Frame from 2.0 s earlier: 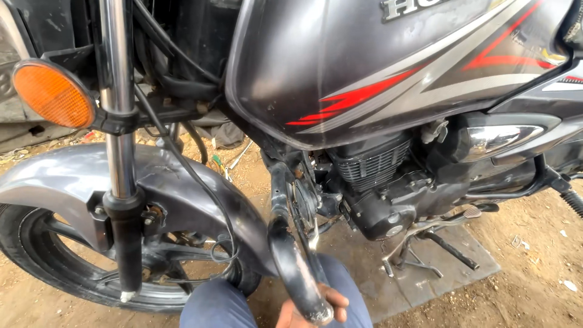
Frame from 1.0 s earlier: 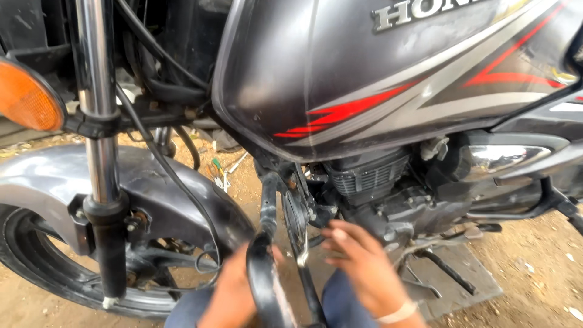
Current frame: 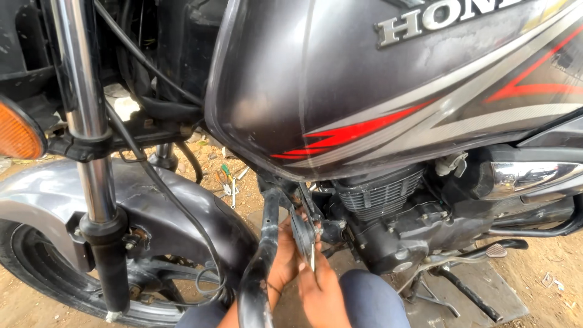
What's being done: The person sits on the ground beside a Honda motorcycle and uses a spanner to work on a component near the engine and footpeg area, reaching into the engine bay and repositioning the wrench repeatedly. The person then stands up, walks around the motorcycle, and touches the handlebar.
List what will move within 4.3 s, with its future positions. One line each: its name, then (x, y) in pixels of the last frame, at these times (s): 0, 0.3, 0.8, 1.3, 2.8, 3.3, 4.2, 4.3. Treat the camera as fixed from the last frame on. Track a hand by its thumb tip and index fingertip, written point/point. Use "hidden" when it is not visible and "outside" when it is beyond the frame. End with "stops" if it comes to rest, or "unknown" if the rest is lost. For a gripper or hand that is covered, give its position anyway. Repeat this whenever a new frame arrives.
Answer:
silver spanner: (312, 253) (314, 256) (313, 260) (316, 258) (332, 249) (319, 258) (325, 261) (328, 251)
left hand: (300, 215)/(310, 210) (303, 225)/(305, 216) (307, 224)/(310, 219) (304, 226)/(306, 217) (325, 230)/(324, 220) (310, 230)/(312, 220) (297, 222)/(306, 205) (298, 222)/(307, 207)
right hand: (302, 266)/(301, 252) (307, 272)/(312, 259) (304, 277)/(304, 263) (307, 277)/(309, 268) (333, 265)/(331, 255) (305, 266)/(303, 263) (318, 269)/(317, 248) (324, 271)/(324, 253)

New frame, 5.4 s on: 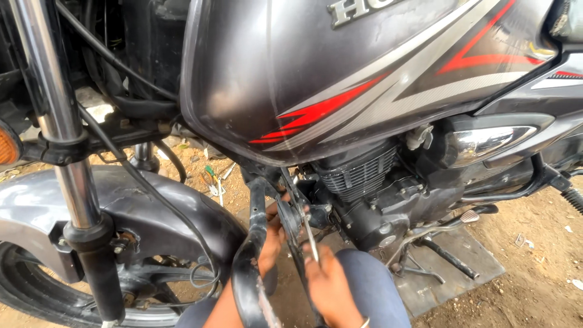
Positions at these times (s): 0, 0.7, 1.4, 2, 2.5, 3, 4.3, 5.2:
left hand: (287, 210)/(292, 195) (293, 214)/(294, 194) (289, 206)/(296, 196) (292, 212)/(297, 200) (290, 211)/(293, 194) (291, 212)/(296, 194) (292, 208)/(300, 198) (294, 207)/(302, 207)
right hand: (307, 260)/(303, 251) (304, 256)/(304, 249) (316, 259)/(311, 251) (302, 256)/(305, 252) (303, 258)/(303, 264) (304, 260)/(303, 264) (307, 256)/(307, 260) (303, 251)/(303, 239)

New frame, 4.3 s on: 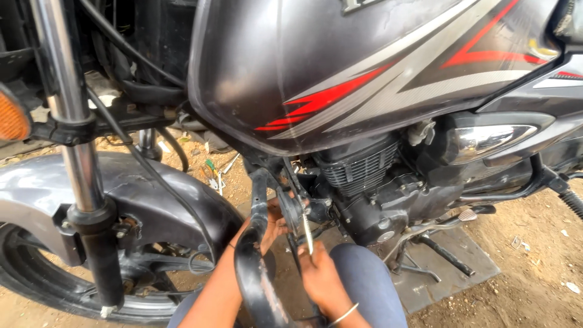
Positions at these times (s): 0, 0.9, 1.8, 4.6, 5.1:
left hand: (290, 202)/(298, 193) (292, 201)/(300, 202) (266, 274)/(269, 262) unknown
right hand: (303, 250)/(303, 254) (299, 245)/(300, 233) (300, 187)/(304, 176) (299, 148)/(306, 147) (299, 152)/(307, 148)

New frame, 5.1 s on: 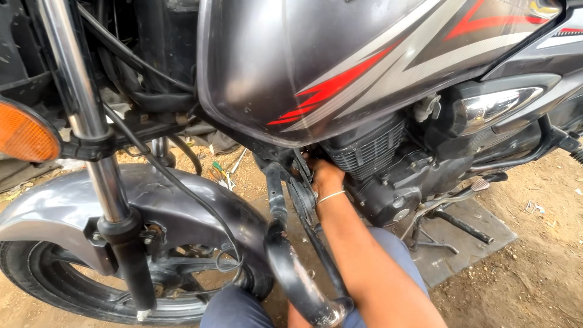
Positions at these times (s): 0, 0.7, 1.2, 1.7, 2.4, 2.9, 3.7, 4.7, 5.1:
silver spanner: hidden outside outside outside outside outside hidden hidden (324, 300)
right hand: (306, 156)/(314, 150) (310, 159)/(321, 156) (307, 160)/(315, 154) (308, 162)/(318, 157) (311, 159)/(314, 154) (311, 163)/(321, 156) (315, 159)/(323, 154) (315, 158)/(322, 153) (319, 155)/(331, 156)

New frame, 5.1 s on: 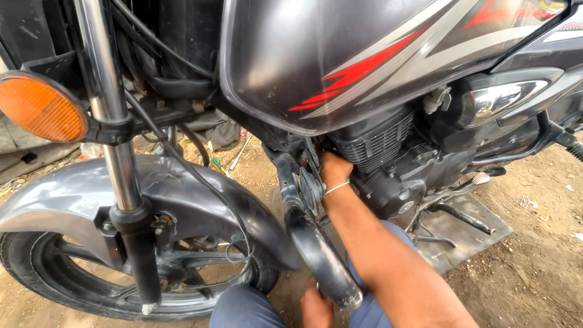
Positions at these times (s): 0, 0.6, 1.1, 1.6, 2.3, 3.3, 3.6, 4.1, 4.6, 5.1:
silver spanner: (319, 288) hidden hidden hidden (322, 205) (316, 199) (319, 205) (323, 212) (327, 217) (329, 199)
left hand: (327, 288)/(318, 273) (328, 284)/(326, 280) (332, 286)/(329, 280) (322, 301)/(323, 299) (322, 204)/(327, 196) (320, 204)/(323, 194) (312, 199)/(316, 190) (303, 185)/(308, 178) (310, 189)/(309, 174) (314, 196)/(317, 189)
right hand: (316, 147)/(327, 148) (314, 153)/(321, 147) (317, 146)/(326, 148) (342, 203)/(345, 191) (333, 222)/(334, 226) (323, 209)/(312, 213) (328, 216)/(315, 223) (327, 216)/(312, 222) (328, 230)/(322, 232) (336, 218)/(341, 218)

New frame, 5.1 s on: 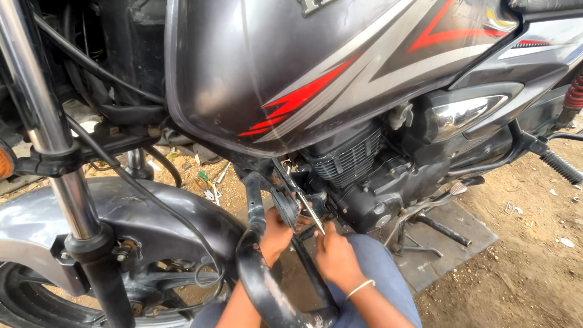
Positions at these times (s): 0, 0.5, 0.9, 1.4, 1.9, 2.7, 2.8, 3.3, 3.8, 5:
silver spanner: (312, 214) (308, 218) (306, 216) (306, 225) (310, 215) (310, 218) (312, 217) (311, 225) (307, 218) (304, 223)
left hand: (300, 211)/(302, 204) (295, 203)/(301, 201) (296, 205)/(299, 198) (287, 198)/(294, 197) (291, 208)/(295, 198) (287, 202)/(294, 197) (287, 198)/(295, 196) (292, 205)/(297, 195) (301, 217)/(297, 203) (294, 208)/(297, 191)
right hand: (319, 232)/(324, 231) (307, 240)/(311, 230) (306, 241)/(314, 225) (295, 246)/(293, 225) (314, 235)/(314, 221) (302, 236)/(296, 233) (310, 236)/(301, 231) (310, 245)/(305, 238) (310, 238)/(314, 235) (296, 236)/(295, 226)

